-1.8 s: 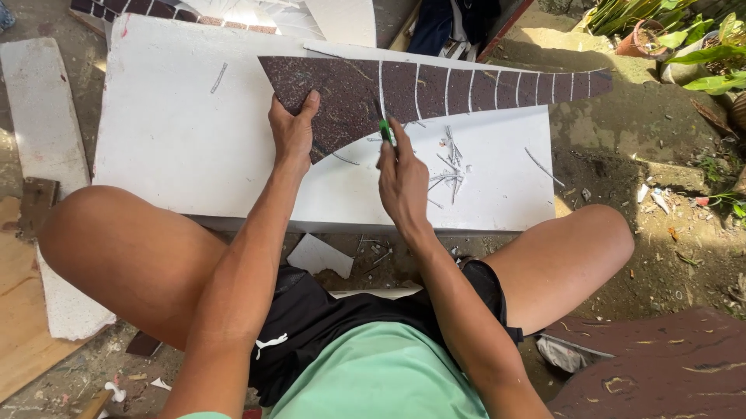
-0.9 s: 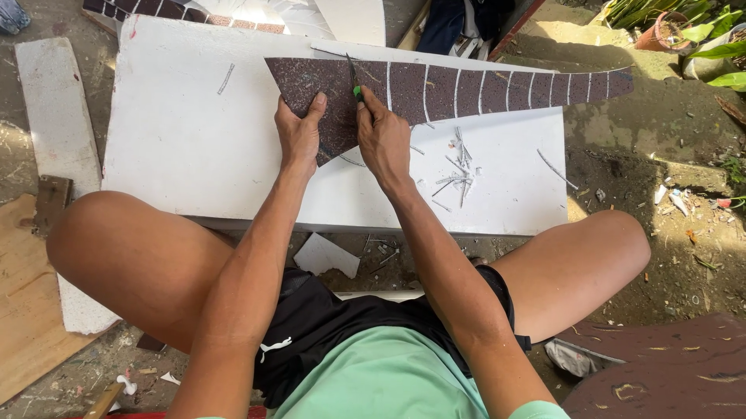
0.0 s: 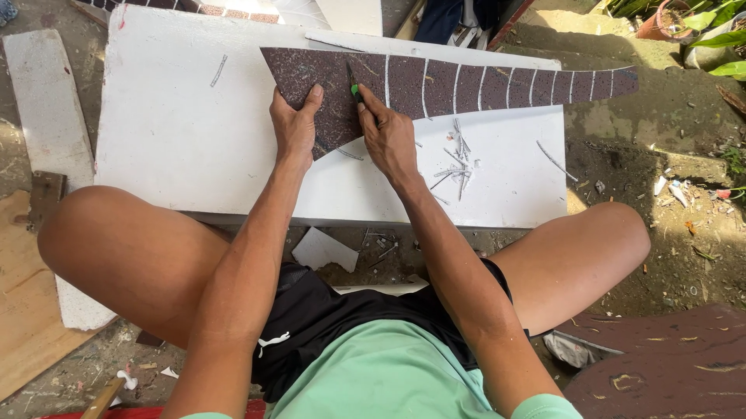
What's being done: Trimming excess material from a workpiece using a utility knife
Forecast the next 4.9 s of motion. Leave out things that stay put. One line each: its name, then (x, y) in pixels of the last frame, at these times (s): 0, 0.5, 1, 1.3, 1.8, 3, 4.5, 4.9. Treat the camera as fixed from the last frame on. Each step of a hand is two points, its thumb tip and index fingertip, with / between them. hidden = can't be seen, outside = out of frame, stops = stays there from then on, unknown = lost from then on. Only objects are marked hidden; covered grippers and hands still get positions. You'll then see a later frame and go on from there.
brown tapered foam cutout with white stripes: (422, 87) (424, 91) (422, 92) (423, 91) (423, 90) (420, 71) outside (440, 48)
green utility knife: (354, 90) (359, 107) (361, 124) (364, 131) (370, 145) (362, 102) (421, 102) (398, 96)
left hand: (321, 85)/(307, 81) (322, 84)/(309, 82) (321, 85)/(309, 82) (321, 84)/(308, 81) (321, 83)/(307, 80) (313, 79)/(302, 74) (337, 102)/(331, 93) (302, 80)/(296, 77)
right hand: (364, 110)/(358, 87) (369, 126)/(364, 103) (371, 141)/(364, 120) (376, 150)/(368, 130) (385, 162)/(374, 143) (365, 120)/(365, 101) (404, 93)/(405, 82) (397, 111)/(410, 85)

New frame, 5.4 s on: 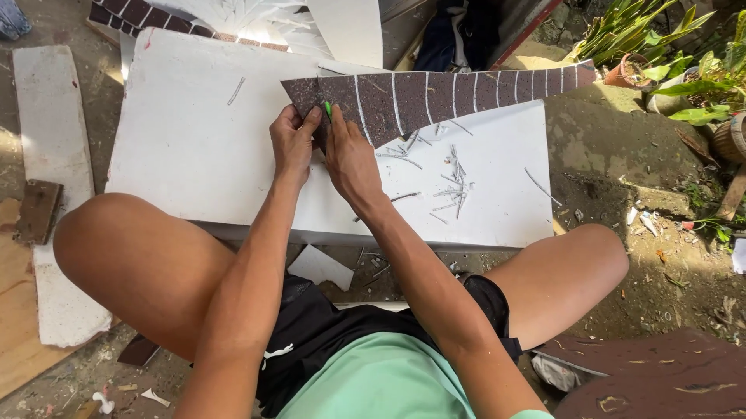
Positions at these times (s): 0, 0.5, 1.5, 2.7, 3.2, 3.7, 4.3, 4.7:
green utility knife: (328, 107) (324, 105) (344, 160) (336, 92) (333, 96) (339, 110) (346, 131) (353, 144)
right hand: (330, 129)/(334, 105) (328, 129)/(332, 106) (347, 182)/(351, 160) (343, 106)/(343, 91) (341, 111)/(341, 95) (347, 127)/(345, 109) (356, 148)/(351, 130) (364, 162)/(358, 144)

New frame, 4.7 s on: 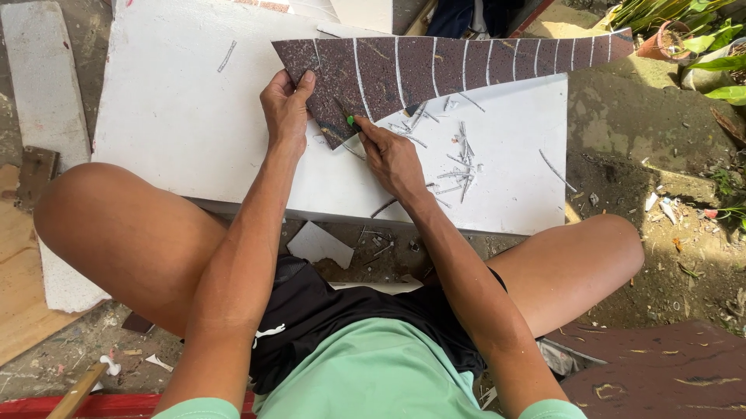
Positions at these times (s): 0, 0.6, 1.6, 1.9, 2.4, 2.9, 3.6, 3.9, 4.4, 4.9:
brown tapered foam cutout with white stripes: (424, 69) (425, 71) (428, 69) (424, 57) (426, 59) (430, 54) (426, 33) (426, 51) (423, 62) (417, 47)
green utility knife: (351, 120) (360, 138) (382, 107) (330, 97) (338, 85) (343, 77) (421, 87) (385, 115) (348, 136) (346, 140)
left hand: (311, 78)/(310, 71) (311, 78)/(310, 71) (316, 87)/(310, 70) (313, 86)/(307, 74) (315, 87)/(309, 71) (320, 83)/(312, 64) (304, 71)/(295, 50) (299, 73)/(296, 56) (293, 81)/(288, 61) (287, 77)/(284, 60)
right hand: (363, 140)/(356, 119) (374, 155)/(364, 136) (378, 118)/(375, 124) (329, 110)/(333, 97) (331, 100)/(341, 97) (337, 95)/(346, 95) (404, 101)/(397, 103) (377, 126)/(381, 113) (355, 148)/(353, 133) (355, 153)/(353, 139)

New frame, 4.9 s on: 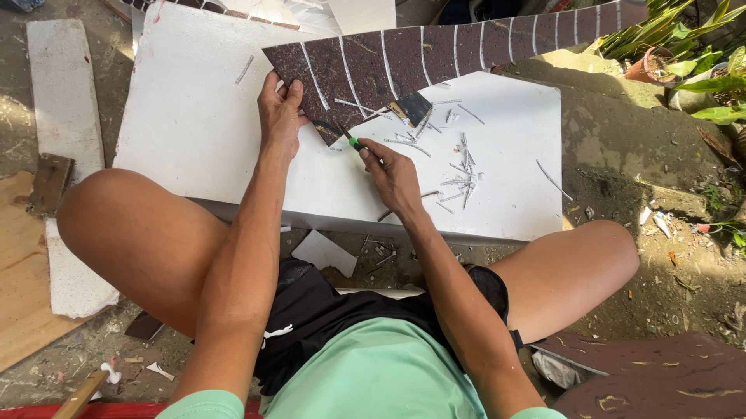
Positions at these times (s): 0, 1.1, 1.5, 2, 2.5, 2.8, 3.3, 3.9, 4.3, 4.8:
brown tapered foam cutout with white stripes: (420, 57) outside outside outside (291, 83) (278, 102) (310, 22) (362, 20) (329, 12) (354, 35)
green utility knife: (353, 142) (437, 59) (429, 75) (429, 102) (454, 182) (457, 194) (409, 163) (433, 124) (412, 107) (404, 134)
left hand: (299, 84)/(296, 69) (316, 96)/(308, 87) (312, 88)/(296, 77) (359, 76)/(359, 60) outside outside outside (354, 77)/(347, 56) (345, 88)/(330, 61) (346, 81)/(344, 46)
right hand: (361, 154)/(359, 142) (428, 53)/(443, 30) (414, 75)/(424, 52) (408, 107)/(406, 87) (449, 194)/(431, 178) (451, 207)/(437, 199) (399, 177)/(391, 161) (421, 127)/(419, 117) (388, 111)/(394, 97) (405, 148)/(409, 129)

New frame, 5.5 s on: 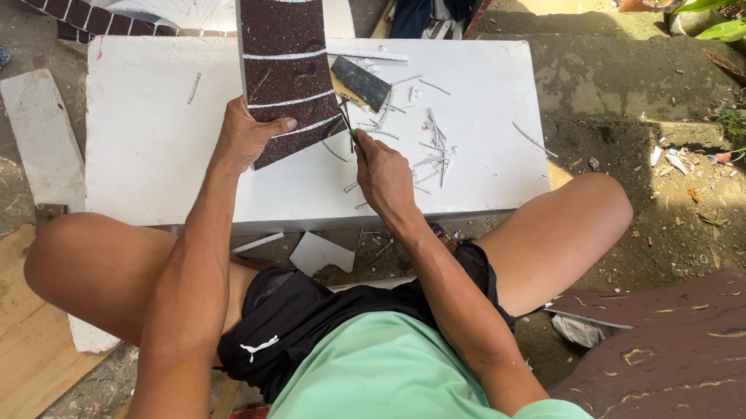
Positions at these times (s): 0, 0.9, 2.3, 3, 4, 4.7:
brown tapered foam cutout with white stripes: (286, 64) (288, 69) (274, 70) (186, 104) outside outside
green utility knife: (353, 134) (372, 123) (387, 121) (424, 131) (406, 95) (361, 26)
left hand: (295, 126)/(287, 101) (297, 126)/(288, 101) (294, 124)/(280, 98) (159, 67)/(110, 55) (274, 111)/(263, 99) (253, 124)/(235, 124)
right hand: (358, 148)/(352, 129) (380, 137)/(375, 130) (389, 134)/(388, 125) (411, 131)/(406, 133) (395, 85)/(398, 74) (349, 24)/(354, 13)

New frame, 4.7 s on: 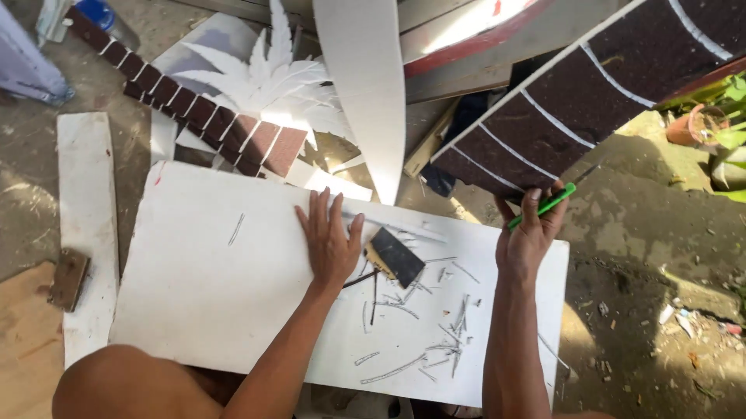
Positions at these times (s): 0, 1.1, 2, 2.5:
brown tapered foam cutout with white stripes: (606, 87) (590, 83) (589, 118) (579, 123)
green utility knife: (548, 203) (559, 167) (620, 159) (627, 152)
white plastic stool: (382, 374) (382, 374) (382, 374) (363, 312)
left hand: (363, 215)/(343, 196) (423, 227)/(405, 219) (385, 97)/(397, 91) (358, 313)/(361, 291)
right hand: (537, 191)/(551, 181) (546, 161)/(562, 149) (611, 152)/(623, 139) (618, 149)/(626, 128)

